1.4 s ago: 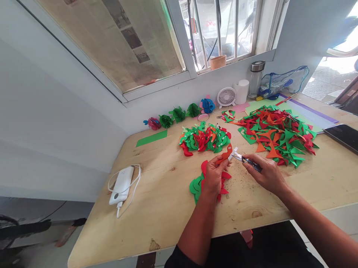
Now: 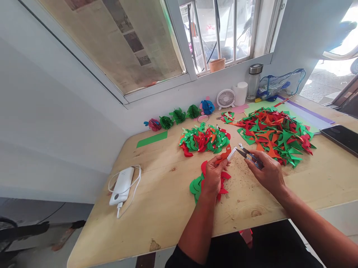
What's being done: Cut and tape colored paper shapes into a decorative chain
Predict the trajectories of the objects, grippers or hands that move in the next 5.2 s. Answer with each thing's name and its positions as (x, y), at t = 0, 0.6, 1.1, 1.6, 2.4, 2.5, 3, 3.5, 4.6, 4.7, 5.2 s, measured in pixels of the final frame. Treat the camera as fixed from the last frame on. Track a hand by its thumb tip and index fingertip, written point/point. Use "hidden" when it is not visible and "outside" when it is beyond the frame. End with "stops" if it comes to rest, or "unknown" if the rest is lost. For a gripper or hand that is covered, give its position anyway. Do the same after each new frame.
orange paper cutout: (224, 156) (227, 156) (230, 156) (229, 156) (229, 157) (230, 157) (230, 159) (226, 158) (238, 163) (239, 164) (243, 170)
blue-handled thread snips: (249, 156) (253, 155) (243, 152) (243, 152) (245, 151) (245, 152) (246, 152) (241, 154) (261, 146) stops
thin roll of white tape: (232, 154) (233, 154) (235, 156) (235, 156) (234, 154) (234, 155) (235, 156) (232, 155) (233, 157) (233, 158) (234, 161)
left hand: (228, 160)/(227, 157) (230, 161)/(229, 158) (233, 161)/(231, 158) (234, 161)/(231, 157) (233, 161)/(230, 157) (233, 161)/(231, 158) (234, 161)/(233, 159) (230, 158)/(229, 158) (238, 164)/(239, 164) (238, 165)/(240, 165) (242, 172)/(246, 170)
right hand: (246, 160)/(247, 154) (247, 159)/(247, 152) (238, 156)/(237, 155) (236, 158)/(236, 157) (239, 156)/(239, 154) (238, 157)/(238, 153) (239, 155)/(239, 156) (236, 160)/(237, 163) (253, 148)/(254, 150) (256, 147)/(258, 148) (254, 148)/(255, 148)

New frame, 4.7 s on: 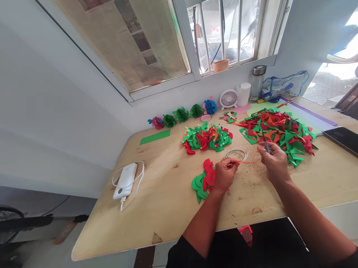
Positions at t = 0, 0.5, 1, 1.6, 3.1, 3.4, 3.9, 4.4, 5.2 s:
orange paper cutout: (241, 162) (245, 168) (229, 151) (229, 152) (226, 156) (225, 157) (223, 154) stops
blue-handled thread snips: (266, 144) (264, 143) (258, 143) (249, 149) (243, 158) (240, 161) (237, 164) stops
left hand: (240, 163)/(241, 163) (244, 169)/(248, 168) (228, 156)/(229, 157) (230, 157)/(229, 157) (225, 156)/(227, 152) (221, 154)/(226, 153) (221, 154)/(224, 154) (225, 155)/(225, 156) (220, 153)/(219, 152)
right hand: (258, 146)/(260, 147) (256, 146)/(257, 147) (252, 149)/(251, 149) (243, 156)/(241, 155) (238, 162)/(238, 161) (235, 166)/(237, 161) (234, 168)/(236, 164) stops

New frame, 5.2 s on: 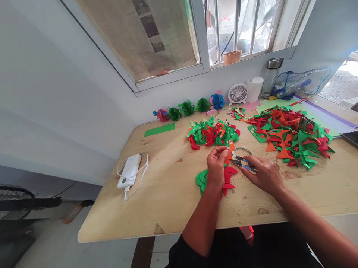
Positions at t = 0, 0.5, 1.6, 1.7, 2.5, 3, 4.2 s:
blue-handled thread snips: (244, 164) (243, 164) (251, 162) (251, 164) (277, 176) stops
left hand: (228, 151)/(227, 149) (231, 153)/(226, 147) (229, 152)/(224, 146) (231, 153)/(226, 146) (237, 155)/(232, 147) (236, 155)/(231, 148) (232, 154)/(225, 147)
right hand: (240, 167)/(244, 164) (240, 167)/(243, 165) (249, 164)/(253, 163) (251, 166)/(255, 165) (245, 159)/(244, 159) (238, 153)/(240, 158) (243, 152)/(244, 156)

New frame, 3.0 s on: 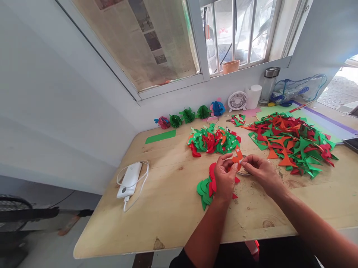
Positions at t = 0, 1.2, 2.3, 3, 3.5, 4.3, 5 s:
orange paper cutout: (238, 157) (234, 159) (240, 161) (241, 160) (239, 160) (240, 161) (244, 164)
left hand: (238, 164)/(232, 156) (234, 162)/(227, 155) (234, 166)/(233, 154) (239, 167)/(234, 154) (237, 165)/(230, 154) (237, 163)/(230, 154) (247, 168)/(237, 155)

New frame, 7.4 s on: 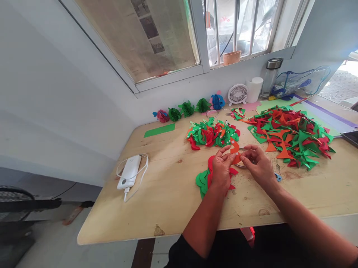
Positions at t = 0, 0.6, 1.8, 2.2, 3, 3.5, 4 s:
orange paper cutout: (235, 150) (241, 149) (230, 144) stops
left hand: (236, 153)/(230, 146) (242, 157)/(240, 157) (237, 155)/(234, 153) stops
right hand: (240, 156)/(244, 149) (247, 151)/(251, 146) (239, 158)/(235, 157) stops

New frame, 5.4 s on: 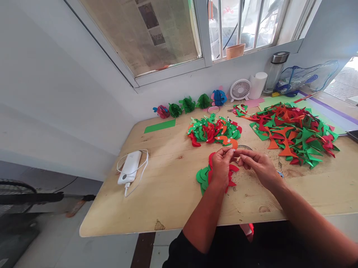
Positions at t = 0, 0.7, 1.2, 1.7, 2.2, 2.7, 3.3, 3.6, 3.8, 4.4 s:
orange paper cutout: (229, 142) (230, 143) (228, 143) (229, 143) (229, 142) (231, 142) (241, 145) (242, 148) (242, 147) (238, 148)
left hand: (235, 150)/(234, 149) (233, 150)/(233, 151) (233, 150)/(234, 151) (233, 149)/(235, 151) (236, 150)/(233, 149) (235, 150)/(236, 151) (243, 154)/(245, 158) (247, 156)/(244, 162) (247, 156)/(245, 162) (239, 150)/(232, 148)
right hand: (240, 156)/(232, 154) (239, 157)/(232, 154) (240, 156)/(233, 154) (240, 156)/(233, 154) (240, 155)/(232, 154) (244, 152)/(239, 151) (246, 150)/(245, 155) (246, 150)/(245, 156) (247, 150)/(245, 156) (241, 155)/(241, 159)

